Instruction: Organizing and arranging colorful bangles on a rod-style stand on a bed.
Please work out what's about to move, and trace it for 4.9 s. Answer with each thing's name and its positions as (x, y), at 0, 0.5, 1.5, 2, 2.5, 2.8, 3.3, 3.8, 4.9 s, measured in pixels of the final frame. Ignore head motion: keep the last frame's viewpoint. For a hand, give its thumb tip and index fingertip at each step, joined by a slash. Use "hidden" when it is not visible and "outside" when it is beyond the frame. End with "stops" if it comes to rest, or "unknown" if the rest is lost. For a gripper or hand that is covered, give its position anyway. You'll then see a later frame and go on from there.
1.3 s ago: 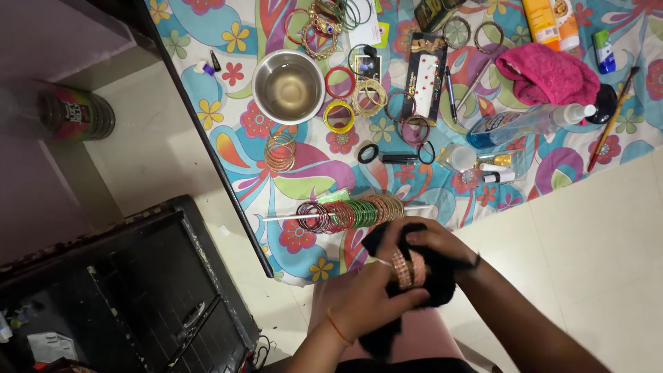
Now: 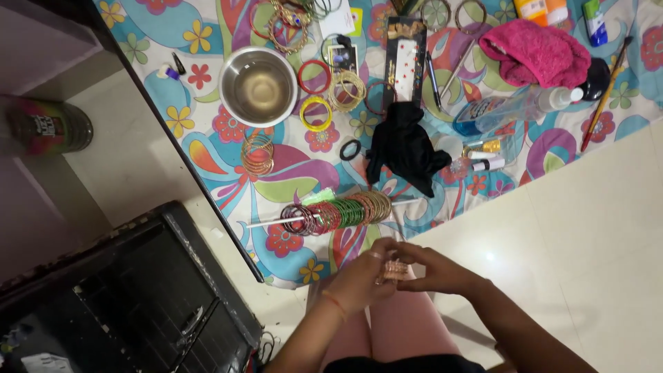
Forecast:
black cloth: (404, 147) (404, 147) (404, 147) (404, 147) (397, 121) (392, 130) (392, 130) (392, 130) (432, 129)
rose-gold studded bangles: (394, 270) (447, 217) (403, 192) hidden hidden hidden hidden hidden (396, 172)
maroon studded bangles: (375, 99) (375, 99) (375, 99) (375, 99) (375, 99) (379, 91) (381, 88) (384, 139) (366, 168)
white rod stand with colorful bangles: (337, 213) (326, 214) (334, 202) (332, 204) (340, 194) stops
left hand: (392, 279)/(392, 239) (392, 203)/(391, 202) (389, 199)/(389, 196) (403, 206)/(401, 193) (392, 206)/(397, 181) (396, 205)/(396, 178) (398, 213)/(391, 181) (386, 180)/(390, 168) (386, 193)/(388, 180)
right hand: (403, 288)/(389, 247) (440, 229)/(447, 216) (413, 201)/(413, 186) (415, 199)/(418, 189) (412, 140)/(416, 130) (408, 113)/(407, 102) (401, 102)/(403, 95) (392, 198)/(396, 181) (452, 130)/(443, 112)

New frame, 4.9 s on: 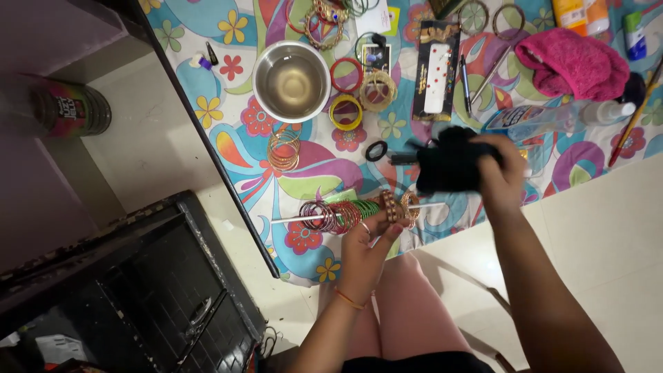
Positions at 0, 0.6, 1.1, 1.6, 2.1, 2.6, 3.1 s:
black cloth: (454, 163) (404, 238) (416, 225) (468, 223) (463, 201) (407, 154) (407, 154)
rose-gold studded bangles: (410, 209) (410, 209) (410, 209) (410, 209) (410, 209) (398, 227) (399, 230)
maroon studded bangles: (390, 206) (406, 218) (421, 229) (388, 132) (348, 81) (338, 91) (338, 91)
white rod stand with colorful bangles: (350, 214) (350, 214) (350, 214) (350, 214) (350, 214) (345, 228) (347, 229)
left hand: (400, 226)/(403, 212) (425, 272)/(425, 262) (419, 261)/(426, 247) (390, 174)/(391, 166) (353, 124)/(354, 103) (281, 246)/(286, 242) (282, 225)/(286, 233)
right hand: (474, 165)/(466, 146) (415, 200)/(397, 204) (424, 215)/(405, 211) (478, 214)/(458, 208) (482, 191)/(459, 198) (433, 214)/(426, 200) (429, 219)/(419, 209)

